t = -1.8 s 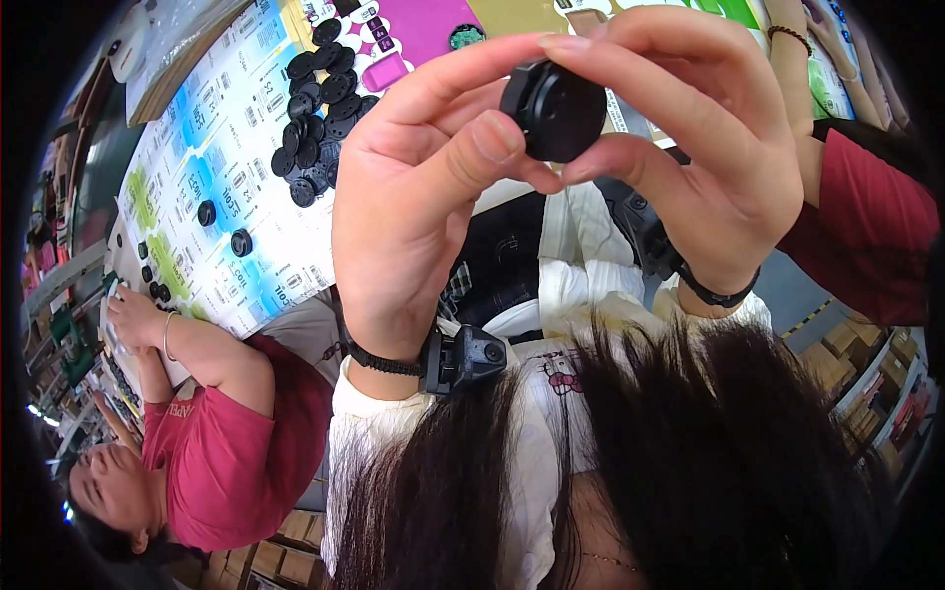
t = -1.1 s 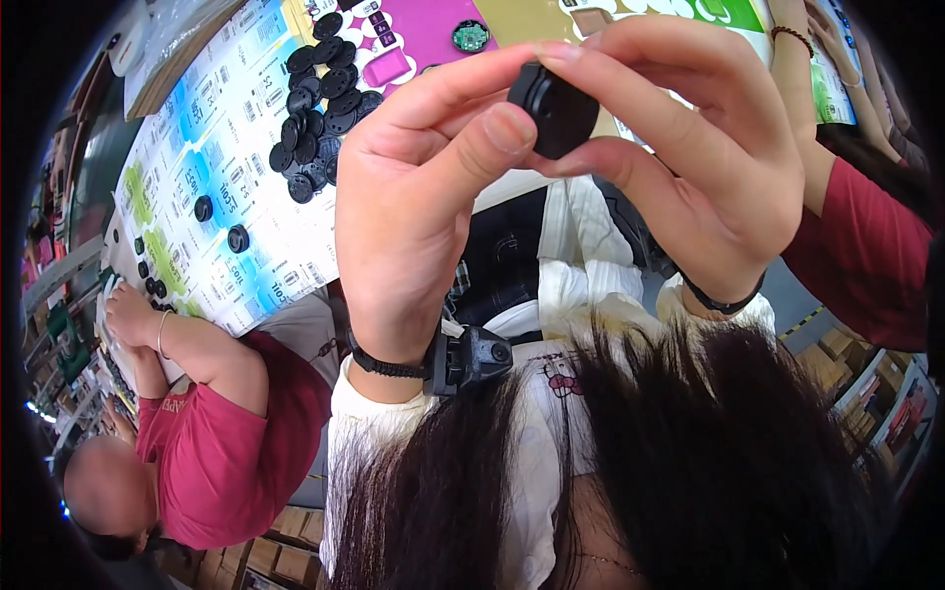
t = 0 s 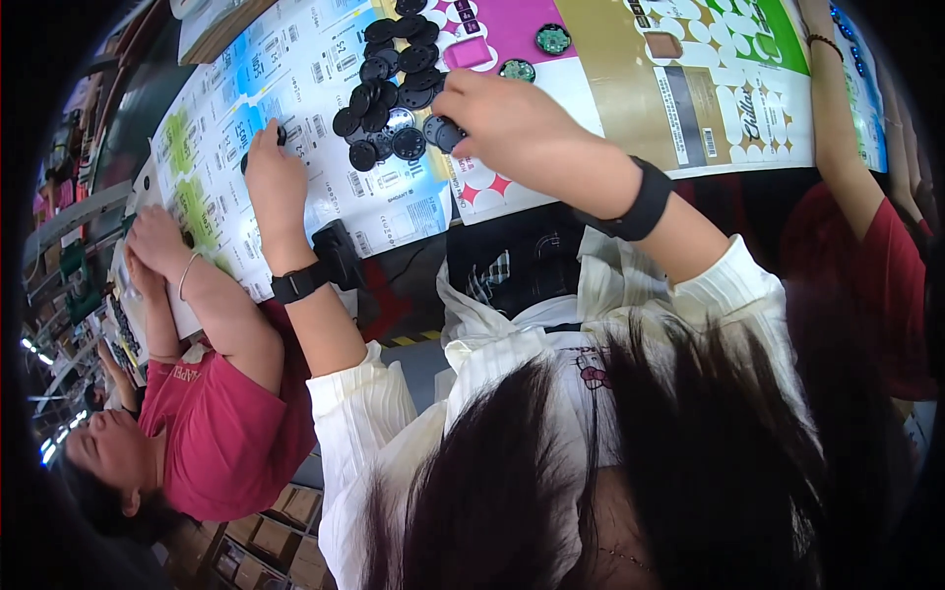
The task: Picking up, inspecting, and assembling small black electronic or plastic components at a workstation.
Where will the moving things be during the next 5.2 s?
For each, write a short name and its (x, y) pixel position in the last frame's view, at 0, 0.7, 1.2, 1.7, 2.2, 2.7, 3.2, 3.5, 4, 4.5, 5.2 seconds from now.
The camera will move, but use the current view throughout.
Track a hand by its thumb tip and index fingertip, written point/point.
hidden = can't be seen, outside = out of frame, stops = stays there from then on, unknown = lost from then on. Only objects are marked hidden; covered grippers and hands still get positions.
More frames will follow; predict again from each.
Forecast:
round housing with green circuit board: (517, 71) (519, 74) (627, 112) (653, 131) (657, 135) (668, 124) (678, 127) (677, 126) (686, 129) (524, 68) (254, 118)
round black plastic cover: (444, 133) (638, 114) (666, 130) (690, 138) (680, 136) (671, 134) (679, 136) (685, 138) (678, 132) (523, 65) (254, 116)
left hand: (279, 143)/(274, 118) (514, 77)/(508, 52) (604, 108)/(598, 65) (646, 133)/(635, 78) (595, 102)/(611, 80) (582, 119)/(597, 56) (580, 115)/(596, 65) (588, 113)/(614, 71) (635, 135)/(630, 77) (488, 71)/(502, 41) (334, 112)/(308, 82)
right hand: (467, 137)/(449, 110) (640, 115)/(625, 93) (665, 112)/(654, 89) (665, 134)/(672, 86) (661, 161)/(669, 94) (638, 164)/(646, 88) (643, 168)/(654, 89) unknown

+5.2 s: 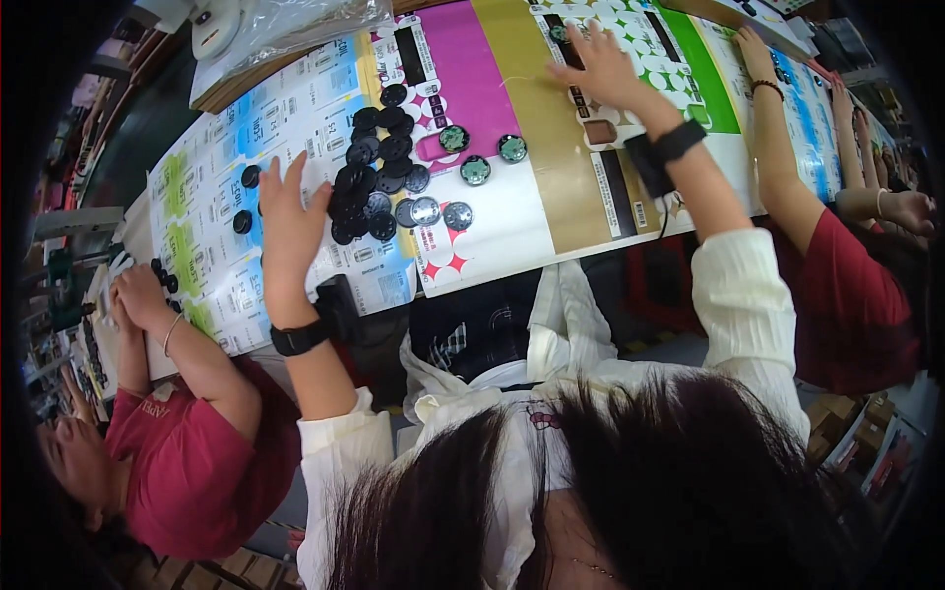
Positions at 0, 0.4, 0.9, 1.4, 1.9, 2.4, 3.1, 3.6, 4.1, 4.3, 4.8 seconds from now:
round housing with green circuit board: (453, 139) (453, 139) (453, 139) (444, 162) (526, 208) (538, 218) (538, 218) (511, 225) (279, 230) (265, 238) (281, 235)
round black plastic cover: hidden hidden hidden (544, 213) (553, 223) (563, 216) (555, 225) (520, 225) (279, 227) (265, 237) (282, 233)
round housing with green circuit board: (560, 34) (472, 99) (463, 127) (463, 127) (463, 127) (463, 127) (463, 127) (463, 127) (463, 127) (463, 127) (469, 122)
round black plastic cover: hidden hidden hidden hidden hidden hidden hidden hidden hidden (366, 159) (536, 137)
left hand: (321, 187)/(302, 155) (335, 221)/(312, 191) (363, 213)/(348, 188) (445, 165)/(445, 140) (527, 213)/(526, 170) (499, 204)/(518, 174) (489, 214)/(499, 166) (511, 227)/(516, 196) (287, 223)/(286, 201) (277, 237)/(267, 214) (469, 118)/(456, 97)
right hand: (548, 78)/(562, 31) (480, 148)/(464, 92) (436, 219)/(414, 200) (565, 199)/(554, 177) (566, 211)/(559, 168) (563, 251)/(560, 177) (562, 231)/(553, 180) (526, 240)/(519, 199) (414, 181)/(406, 159) (397, 177)/(390, 165) (554, 158)/(547, 137)

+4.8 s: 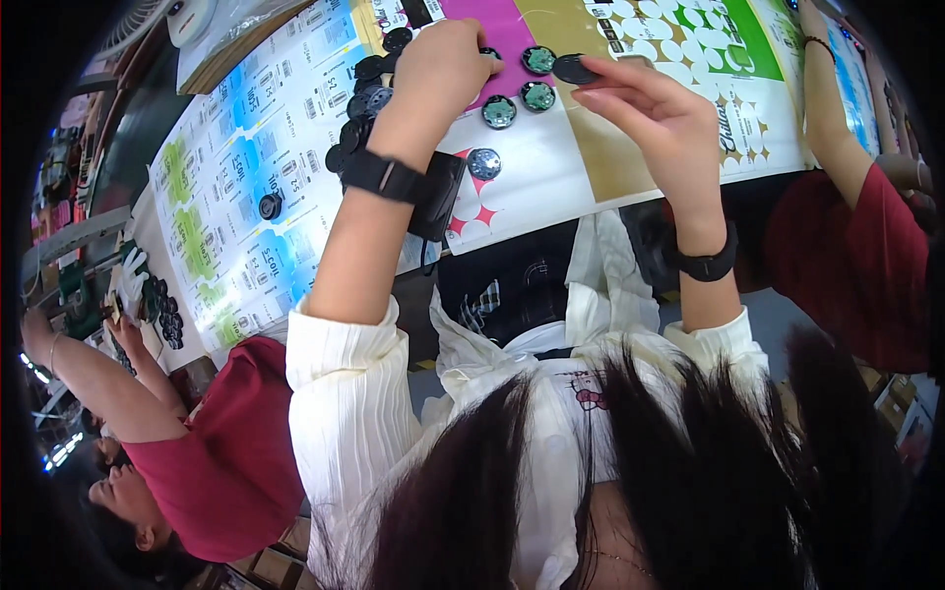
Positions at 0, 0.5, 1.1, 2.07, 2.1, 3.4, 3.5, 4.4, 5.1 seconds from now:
round housing with green circuit board: (489, 59) (572, 93) (593, 137) (586, 150) (580, 155) (272, 200) stops
round black plastic cover: (576, 68) (614, 101) (636, 131) (602, 152) (594, 157) (272, 198) stops
round housing with green circuit board: (499, 111) (499, 111) (499, 111) (499, 111) (499, 111) (499, 109) (507, 112) (588, 126) (592, 152)
round black plastic cover: hidden hidden hidden hidden hidden (603, 74) (633, 92) (616, 146) (624, 165)
left hand: (488, 55)/(470, 34) (583, 98)/(592, 63) (561, 141)/(568, 90) (594, 159)/(587, 107) (585, 165)/(582, 115) (491, 106)/(474, 85) (501, 109)/(487, 90) (576, 144)/(573, 92) (552, 159)/(556, 103)
right hand: (595, 95)/(585, 71) (631, 116)/(628, 72) (614, 174)/(621, 84) (610, 149)/(605, 93) (603, 156)/(599, 102) (604, 93)/(596, 63) (647, 92)/(643, 74) (615, 168)/(615, 108) (615, 210)/(613, 111)

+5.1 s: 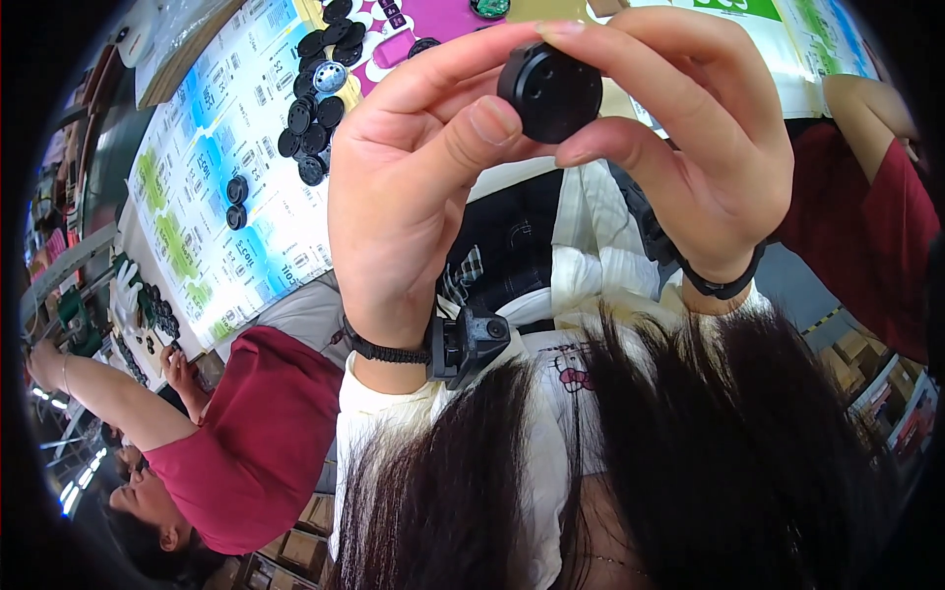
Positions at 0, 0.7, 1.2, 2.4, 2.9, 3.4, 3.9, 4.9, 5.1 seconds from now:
round housing with green circuit board: (520, 86) (531, 90) (474, 148) (212, 268) (224, 224) stops
round black plastic cover: (560, 96) (571, 101) (476, 136) (212, 265) (224, 223) stops
round housing with green circuit board: (490, 39) (490, 39) (490, 39) (490, 39) (506, 38) (524, 36) (577, 44) (577, 98) (579, 100)
round black plastic cover: hidden hidden hidden (367, 75) (466, 45) (613, 54) (614, 66) (613, 110) (617, 115)
left hand: (462, 104)/(488, 38) (498, 89)/(535, 33) (471, 142)/(471, 116) (219, 259)/(203, 251) (404, 48)/(384, 31) (528, 45)/(532, 4) (561, 84)/(556, 32) (570, 124)/(571, 32) (572, 126)/(577, 33)
right hand: (570, 161)/(545, 30) (583, 149)/(564, 38) (498, 153)/(476, 104) (404, 94)/(379, 65) (491, 45)/(469, 29) (631, 54)/(617, 13) (627, 77)/(620, 25) (592, 190)/(616, 51) (602, 198)/(627, 55)

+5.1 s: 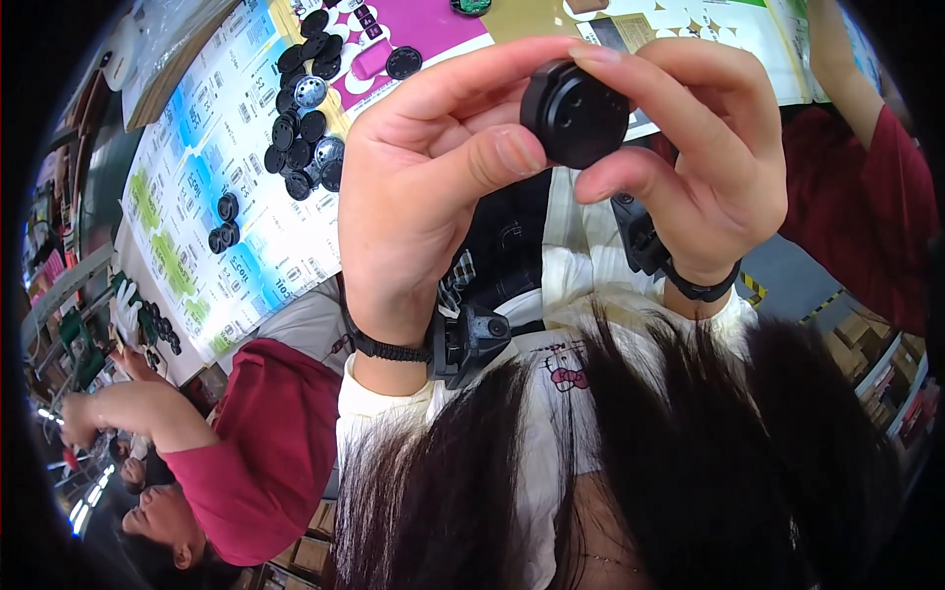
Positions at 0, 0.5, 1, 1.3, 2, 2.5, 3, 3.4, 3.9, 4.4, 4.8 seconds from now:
round housing with green circuit board: (543, 108) (539, 105) (461, 139) (223, 147) (206, 178) stops
round black plastic cover: (585, 119) (573, 113) (461, 127) (222, 143) (206, 177) stops
round housing with green circuit board: (470, 4) (470, 4) (470, 4) (476, 5) (492, 8) (504, 10) (559, 26) (570, 53) (556, 89) (540, 88) (551, 93)
round black plastic cover: hidden hidden hidden hidden outside (641, 0) (643, 52) (622, 55) (617, 86) (580, 102) (592, 107)
left hand: (535, 136)/(544, 36) (537, 124)/(543, 50) (456, 124)/(463, 84) (234, 141)/(232, 112) (343, 18)/outside (502, 8)/outside (551, 29)/outside (571, 55)/(554, 15) (531, 85)/(533, 17) (529, 110)/(530, 24) (534, 99)/(552, 31)
right hand: (578, 204)/(593, 55) (560, 176)/(572, 56) (480, 134)/(461, 88) (359, 62)/(338, 31) outside (643, 8)/outside (658, 43)/outside (639, 62)/(627, 7) (603, 134)/(611, 22) (591, 163)/(607, 30) (586, 176)/(596, 48)

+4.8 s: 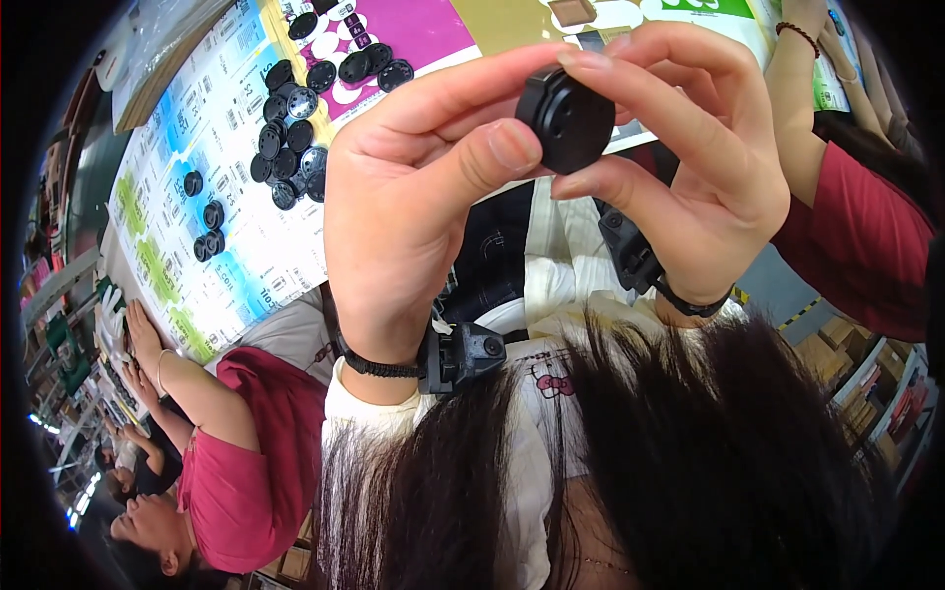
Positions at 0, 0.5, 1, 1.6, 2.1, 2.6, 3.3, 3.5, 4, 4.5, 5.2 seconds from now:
round housing with green circuit board: (537, 112) (515, 108) (466, 102) (267, 128) (193, 157) stops
round black plastic cover: (576, 124) (542, 106) (467, 89) (272, 122) (193, 155) stops
round housing with green circuit board: hidden hidden hidden hidden hidden (401, 84) (433, 77) (469, 73) (454, 123) (475, 112) (479, 109)
round black plastic cover: hidden hidden hidden hidden (361, 42) (348, 10) (562, 59) (543, 71) (516, 99) (509, 68) (511, 116)
round housing with green circuit board: hidden hidden hidden outside (471, 113) (471, 113) (471, 113) hidden hidden hidden hidden
left hand: (521, 121)/(541, 49) (530, 126)/(523, 63) (420, 93)/(427, 55) (248, 150)/(223, 125) (310, 149)/(272, 115) (419, 91)/(399, 69) (447, 82)/(441, 43) (467, 81)/(460, 45) (483, 112)/(458, 56) (453, 106)/(467, 61) (436, 126)/(458, 60)
right hand: (569, 194)/(583, 72) (541, 160)/(543, 61) (500, 104)/(488, 36) outside (389, 80)/(354, 44) (381, 13)/outside (588, 62)/(573, 8) (572, 86)/(554, 23) (536, 138)/(512, 55) (516, 115)/(513, 29) (513, 159)/(494, 66)

